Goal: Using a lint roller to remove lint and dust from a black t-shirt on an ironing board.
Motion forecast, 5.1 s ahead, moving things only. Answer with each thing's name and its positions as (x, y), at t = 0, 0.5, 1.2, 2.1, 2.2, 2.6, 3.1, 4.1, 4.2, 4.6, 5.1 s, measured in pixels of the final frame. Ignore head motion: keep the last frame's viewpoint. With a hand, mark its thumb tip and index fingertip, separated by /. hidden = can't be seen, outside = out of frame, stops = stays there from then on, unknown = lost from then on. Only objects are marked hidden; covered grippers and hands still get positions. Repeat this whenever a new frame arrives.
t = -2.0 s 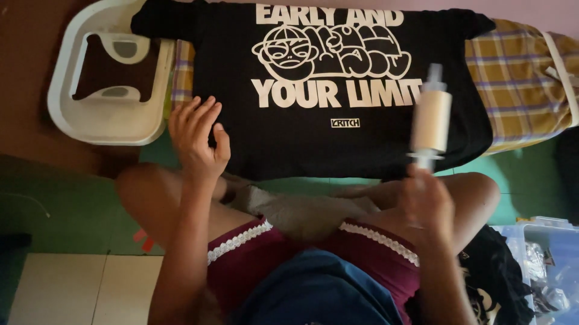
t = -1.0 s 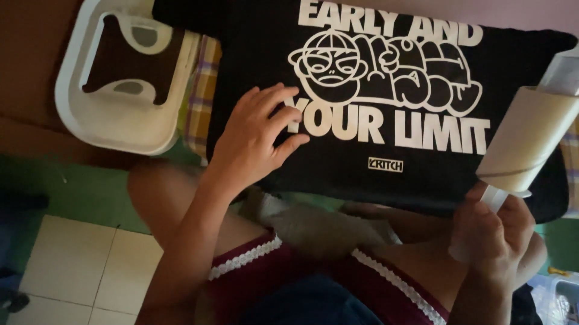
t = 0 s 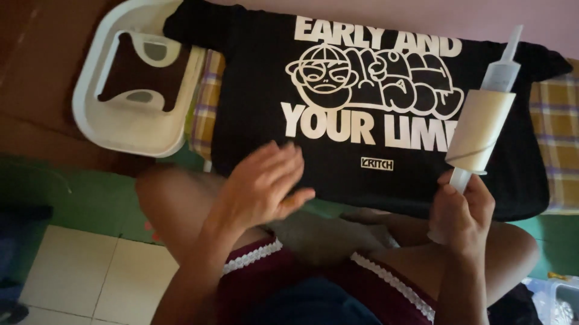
lint roller with cream roll: (479, 134) (272, 158) (463, 166) outside outside outside outside (330, 134) (279, 136) (295, 136) (469, 159)
left hand: (311, 190)/(299, 163) (246, 138)/(240, 104) (245, 137)/(241, 103) (245, 105)/(216, 104) (242, 117)/(219, 112) (217, 81)/(215, 81) (239, 15)/(233, 18) (234, 131)/(240, 98) (232, 130)/(239, 98) (232, 130)/(242, 97) (231, 136)/(240, 101)
right hand: (448, 186)/(438, 184) (282, 212)/(269, 214) (426, 221)/(418, 225) (549, 140)/(570, 140) (547, 152)/outside (559, 145)/outside (544, 67)/(576, 60) (330, 185)/(315, 182) (288, 182)/(270, 184) (296, 189)/(286, 188) (464, 208)/(446, 206)

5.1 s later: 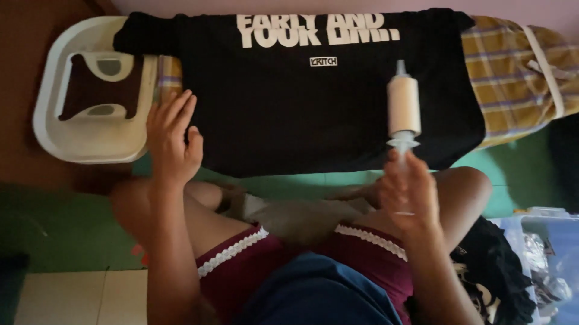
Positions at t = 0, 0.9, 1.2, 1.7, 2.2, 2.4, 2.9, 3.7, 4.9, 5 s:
lint roller with cream roll: (404, 110) (305, 134) (247, 161) (395, 133) (503, 149) (538, 94) outside outside (436, 45) (456, 44)
left hand: (193, 131)/(196, 96) (191, 128)/(200, 104) (184, 127)/(196, 112) (185, 130)/(196, 114) (193, 118)/(195, 109) (236, 92)/(236, 76) (277, 85)/(267, 34) (273, 74)/(242, 27) (241, 57)/(217, 27) (241, 58)/(217, 27)
right hand: (409, 153)/(395, 155) (300, 192)/(295, 197) (272, 198)/(263, 202) (387, 188)/(379, 191) (457, 191)/(464, 184) (462, 136)/(466, 138) (444, 30)/(467, 13) outside/(489, 6) (438, 91)/(457, 94) (459, 88)/(473, 91)

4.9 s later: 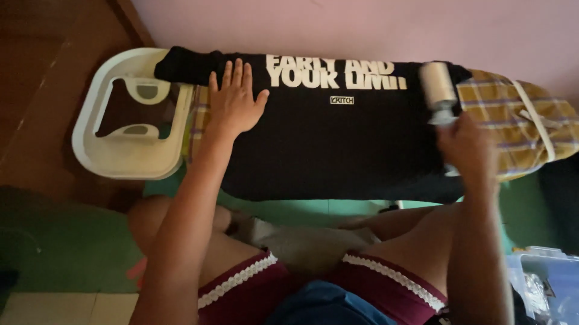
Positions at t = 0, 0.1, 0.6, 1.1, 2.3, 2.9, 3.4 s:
black t-shirt with white print: (339, 125) (339, 125) (339, 125) (339, 125) (339, 125) (344, 126) (352, 129)
lint roller with cream roll: (438, 90) (455, 90) (504, 82) (282, 205) (554, 165) (493, 104) hidden
left hand: (268, 90)/(247, 63) (267, 90)/(248, 63) (268, 89)/(250, 62) (261, 140)/(257, 117) (231, 124)/(211, 118) (225, 123)/(213, 123) (220, 69)/(211, 71)
right hand: (441, 129)/(457, 133) (459, 127)/(472, 131) (485, 142)/(489, 139) (292, 238)/(299, 229) (497, 188)/(513, 187) (474, 150)/(502, 148) (501, 103)/(495, 103)

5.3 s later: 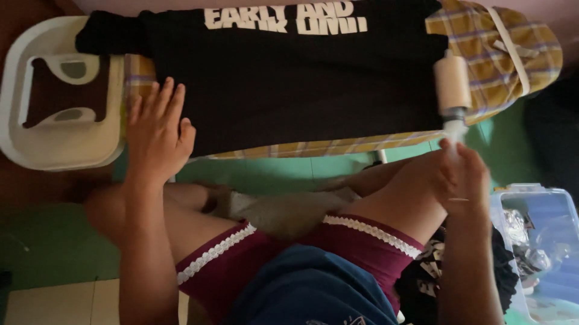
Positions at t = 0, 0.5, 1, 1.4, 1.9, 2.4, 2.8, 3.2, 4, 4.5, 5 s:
black t-shirt with white print: (299, 74) (299, 74) (299, 74) (299, 74) (299, 74) (299, 74) (299, 74) (296, 73) (287, 85) (301, 115) (294, 80)
lint roller with cream roll: (451, 88) (424, 98) (224, 168) (292, 137) (433, 132) (539, 131) (516, 56) (405, 22) (411, 72) (479, 105) (453, 25)
left hand: (185, 120)/(181, 85) (183, 120)/(181, 87) (181, 121)/(184, 86) (181, 122)/(183, 86) (180, 121)/(182, 86) (181, 121)/(182, 89) (225, 154)/(218, 125) (159, 122)/(161, 111) (185, 202)/(185, 198) (220, 246)/(223, 226) (169, 93)/(147, 108)
right hand: (451, 155)/(450, 146) (404, 161)/(402, 175) (250, 205)/(236, 214) (304, 180)/(291, 190) (421, 175)/(415, 169) (503, 165)/(487, 165) (495, 112)/(487, 124) (432, 48)/(432, 41) (413, 113)/(427, 101) (466, 146)/(473, 151) (436, 76)/(456, 67)

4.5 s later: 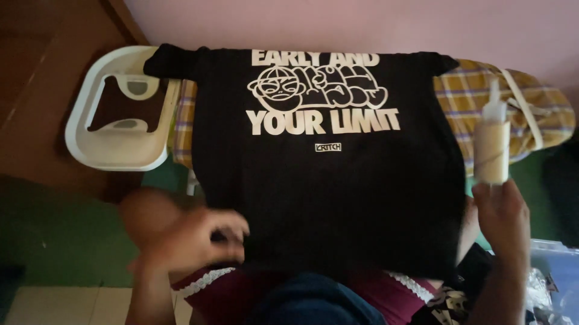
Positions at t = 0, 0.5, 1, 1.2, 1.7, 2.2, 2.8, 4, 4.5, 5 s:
black t-shirt with white print: (326, 144) (322, 114) (322, 117) (328, 108) (320, 94) (318, 94) (315, 94) (314, 85) (313, 82) (314, 79)
lint roller with cream roll: (491, 153) (467, 82) (433, 77) (482, 67) (458, 99) (426, 29) (464, 13) (322, 28) (328, 0) (316, 11)
left hand: (239, 254)/(243, 236) (214, 114)/(193, 124) (207, 93)/(198, 110) (202, 88)/(192, 98) (213, 121)/(193, 134) (302, 82)/(301, 47) (266, 52)/(250, 25) (261, 17)/(261, 13) (255, 6)/outside outside
right hand: (478, 189)/(485, 196) (451, 124)/(470, 118) (431, 115)/(446, 113) (454, 110)/(470, 105) (446, 132)/(459, 139) (420, 63)/(445, 58) (447, 51)/(482, 38) (345, 28)/(343, 24) (350, 12)/(349, 9) (348, 15)/(341, 10)

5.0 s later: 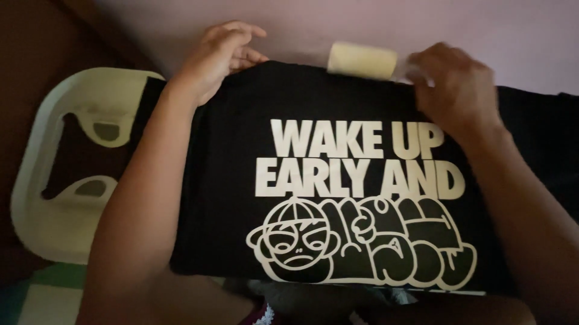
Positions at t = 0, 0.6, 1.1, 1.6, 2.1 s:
black t-shirt with white print: (353, 179) (347, 179) (329, 184) (318, 185) (329, 181)
lint roller with cream roll: (364, 61) (353, 72) (374, 47) (256, 87) (227, 127)
left hand: (251, 36)/(267, 37) (225, 91)/(230, 69) (166, 129)/(164, 91) (127, 120)/(146, 92) (118, 137)/(85, 125)
right hand: (417, 74)/(407, 64) (390, 83)/(390, 69) (412, 66)/(416, 55) (301, 95)/(295, 83) (277, 128)/(267, 117)

